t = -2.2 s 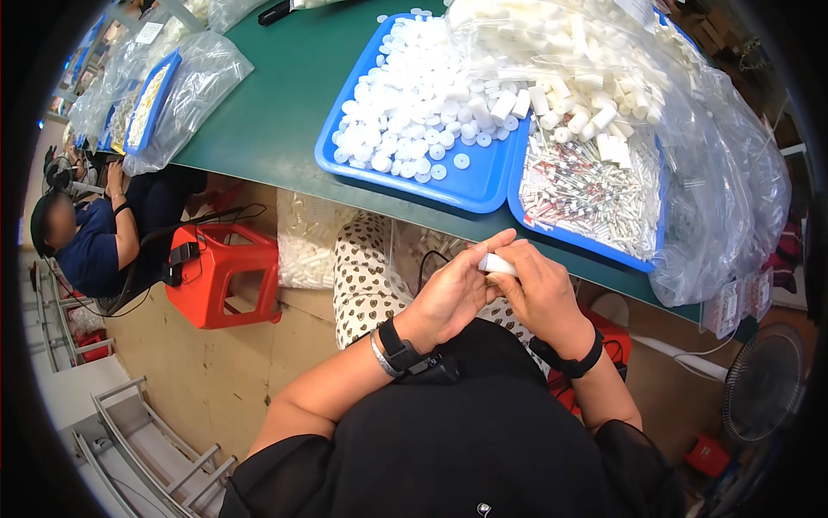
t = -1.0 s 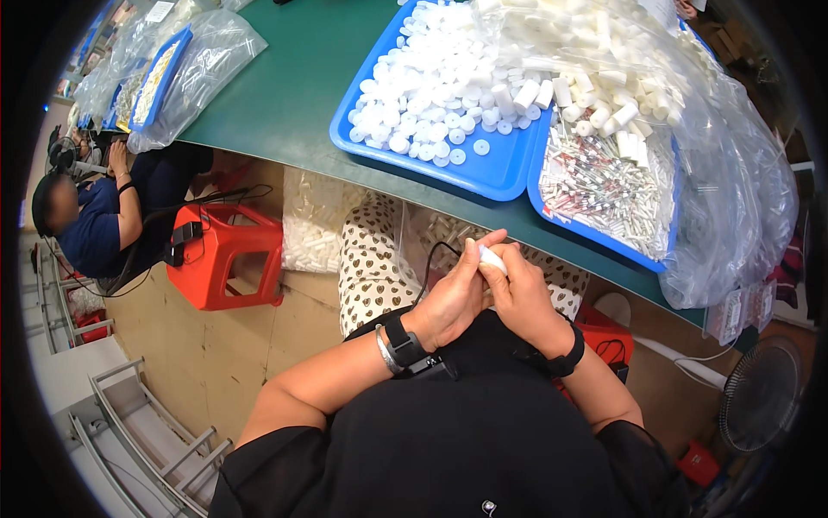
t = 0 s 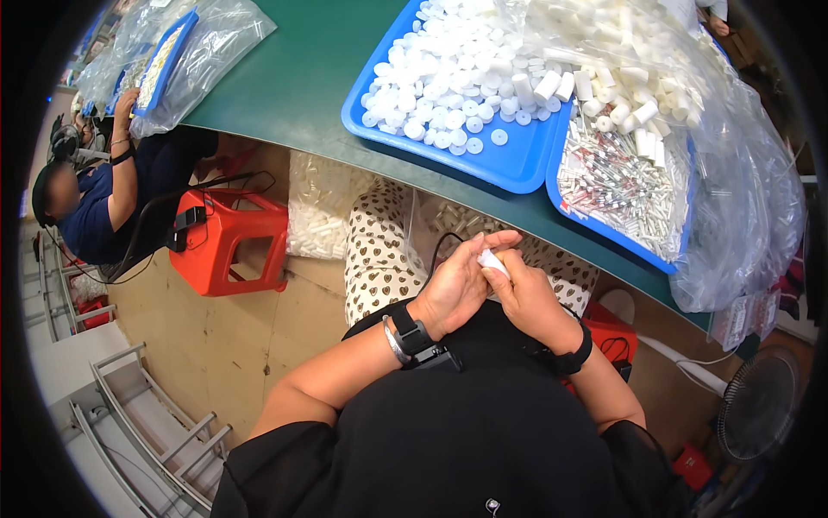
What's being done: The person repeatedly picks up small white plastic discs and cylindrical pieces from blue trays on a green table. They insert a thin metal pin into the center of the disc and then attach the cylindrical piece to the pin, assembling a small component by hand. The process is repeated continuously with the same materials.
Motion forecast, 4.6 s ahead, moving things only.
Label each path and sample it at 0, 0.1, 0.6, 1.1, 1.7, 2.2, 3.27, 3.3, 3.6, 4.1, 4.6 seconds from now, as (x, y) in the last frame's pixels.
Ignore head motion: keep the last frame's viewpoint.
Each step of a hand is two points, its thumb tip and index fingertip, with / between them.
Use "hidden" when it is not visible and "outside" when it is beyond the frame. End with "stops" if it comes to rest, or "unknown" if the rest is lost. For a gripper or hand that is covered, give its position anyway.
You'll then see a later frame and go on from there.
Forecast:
white plastic disc: hidden hidden hidden hidden hidden hidden (523, 227) (523, 228) (522, 225) (532, 222) (541, 228)
left hand: (482, 235)/(515, 237) (485, 240)/(515, 244) (477, 229)/(514, 228) (485, 246)/(519, 249) (494, 225)/(499, 216) (508, 152)/(508, 150) (511, 220)/(528, 211) (510, 221)/(528, 213) (512, 219)/(527, 209) (528, 222)/(537, 212) (538, 225)/(548, 218)
right hand: (490, 271)/(491, 260) (489, 271)/(490, 259) (486, 271)/(492, 258) (497, 260)/(488, 284) (545, 250)/(547, 243) (613, 180)/(613, 177) (568, 249)/(572, 242) (568, 250)/(572, 243) (569, 254)/(573, 244) (574, 254)/(576, 246) (578, 247)/(581, 248)

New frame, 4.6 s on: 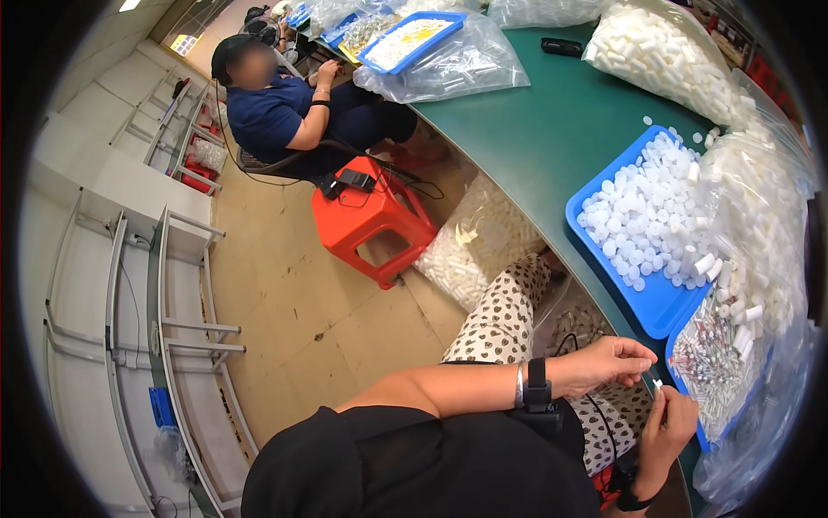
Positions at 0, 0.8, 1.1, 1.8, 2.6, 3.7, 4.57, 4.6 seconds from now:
white plastic disc: (646, 366) (641, 372) (638, 373) (631, 362) hidden (650, 360) (649, 338) (650, 336)
thin wired metal pin: (655, 381) (645, 377) (641, 378) (633, 385) (650, 377) (654, 372) (648, 366) (649, 364)
left hand: (647, 363)/(653, 362) (637, 366)/(647, 372) (635, 365)/(644, 373) (631, 348)/(636, 362) unknown
right hand: (662, 393)/(663, 395) (643, 381)/(642, 383) (641, 383)/(642, 387) (704, 416)/(709, 411) (656, 400)/(663, 395) (654, 381)/(655, 380) (743, 353)/(749, 345) (743, 353)/(749, 345)

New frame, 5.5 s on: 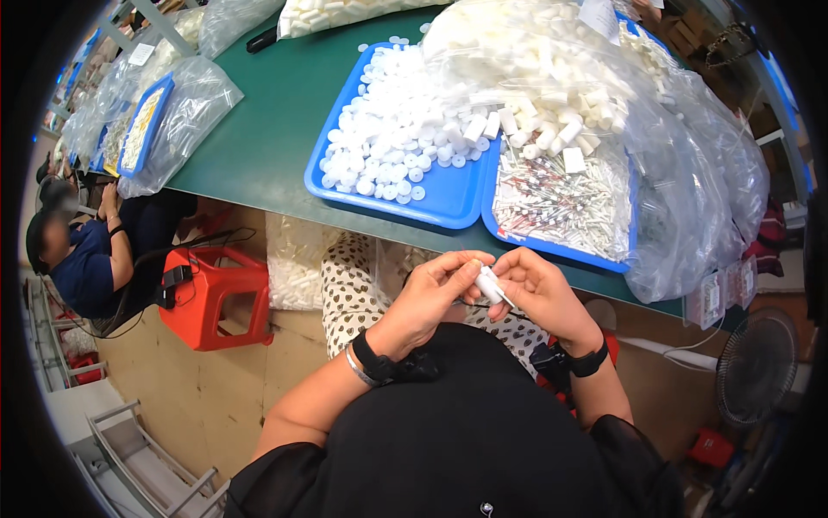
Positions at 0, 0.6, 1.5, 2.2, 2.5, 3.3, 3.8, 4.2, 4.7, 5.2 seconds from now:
white plastic disc: (483, 271) (462, 264) (450, 269) (462, 271) (461, 277) (449, 270) hidden hidden hidden hidden
white cylindrical piece: (489, 287) (493, 277) (474, 266) (474, 275) (466, 279) (450, 277) (441, 297) hidden hidden hidden
clear plastic tube: hidden hidden (497, 264) (486, 278) hidden hidden hidden hidden hidden hidden
left hand: (475, 264)/(488, 261) (474, 258)/(479, 267) (471, 264)/(471, 260) (457, 251)/(482, 231) (457, 261)/(479, 244) (433, 258)/(467, 254) (432, 271)/(457, 277) (433, 255)/(443, 255) (422, 179)/(425, 161) (423, 168)/(416, 158)
right hand: (497, 284)/(493, 276) (627, 209)/(637, 207) (490, 280)/(496, 256) (470, 285)/(474, 263) (465, 280)/(469, 269) (459, 273)/(448, 283) (437, 304)/(446, 281) (492, 274)/(497, 265) (536, 212)/(539, 206) (546, 209)/(551, 205)

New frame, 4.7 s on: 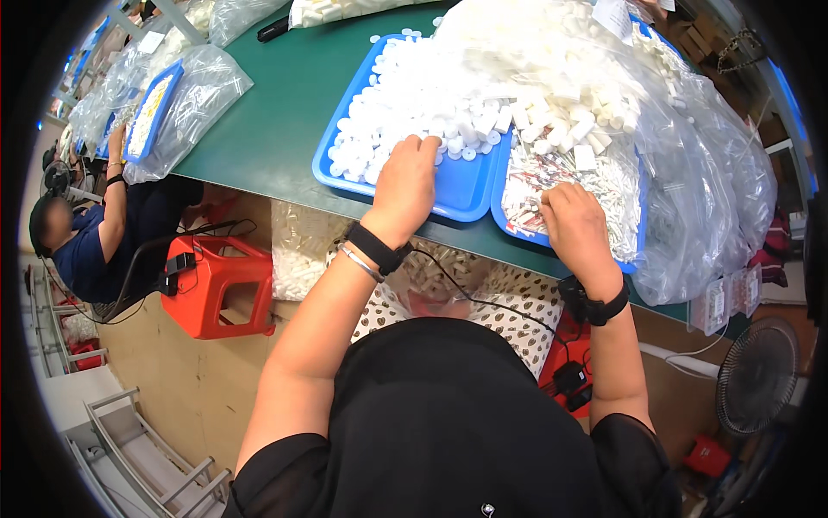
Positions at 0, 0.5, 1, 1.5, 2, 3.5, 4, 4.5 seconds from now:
thin wired metal pin: hidden (552, 204) (509, 241) (510, 242) (508, 249) (498, 242) (501, 242) (518, 250)
left hand: (432, 171)/(436, 153) (434, 160)/(427, 150) (462, 217)/(489, 221) (468, 226)/(490, 227) (472, 230)/(489, 228) (457, 217)/(472, 208) (460, 220)/(474, 209) (483, 237)/(496, 221)
right hand: (547, 209)/(549, 204) (557, 206)/(562, 202) (526, 254)/(531, 246) (528, 254)/(531, 245) (523, 260)/(527, 251) (523, 253)/(529, 252) (521, 254)/(527, 251) (539, 209)/(531, 213)

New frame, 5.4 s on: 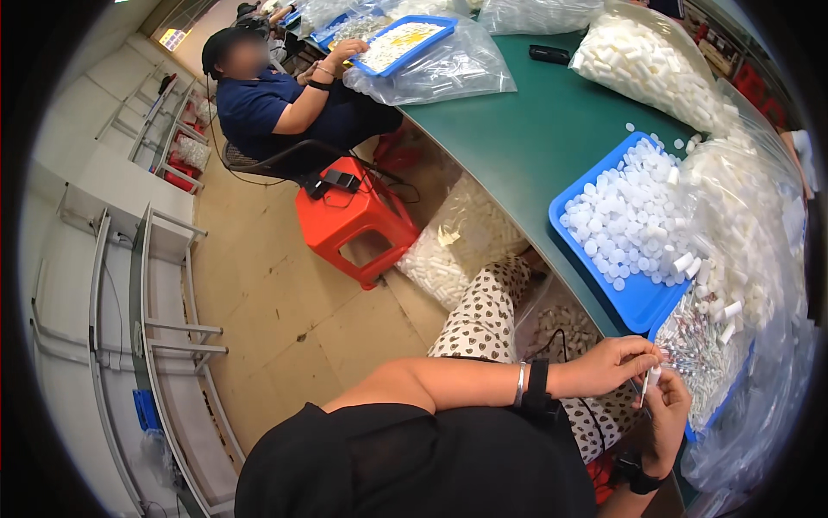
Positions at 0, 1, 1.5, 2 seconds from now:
white plastic disc: (655, 366) (618, 370) (617, 367) (614, 353)
thin wired metal pin: (646, 387) (635, 394) (629, 398) hidden
white cylindrical piece: (655, 377) (629, 390) (636, 386) (636, 371)
left hand: (652, 358)/(657, 363) (622, 382)/(633, 364) (630, 372)/(633, 377) (629, 355)/(629, 361)
right hand: (647, 382)/(649, 371) (632, 395)/(630, 390) (736, 402)/(741, 401) (631, 396)/(645, 382)

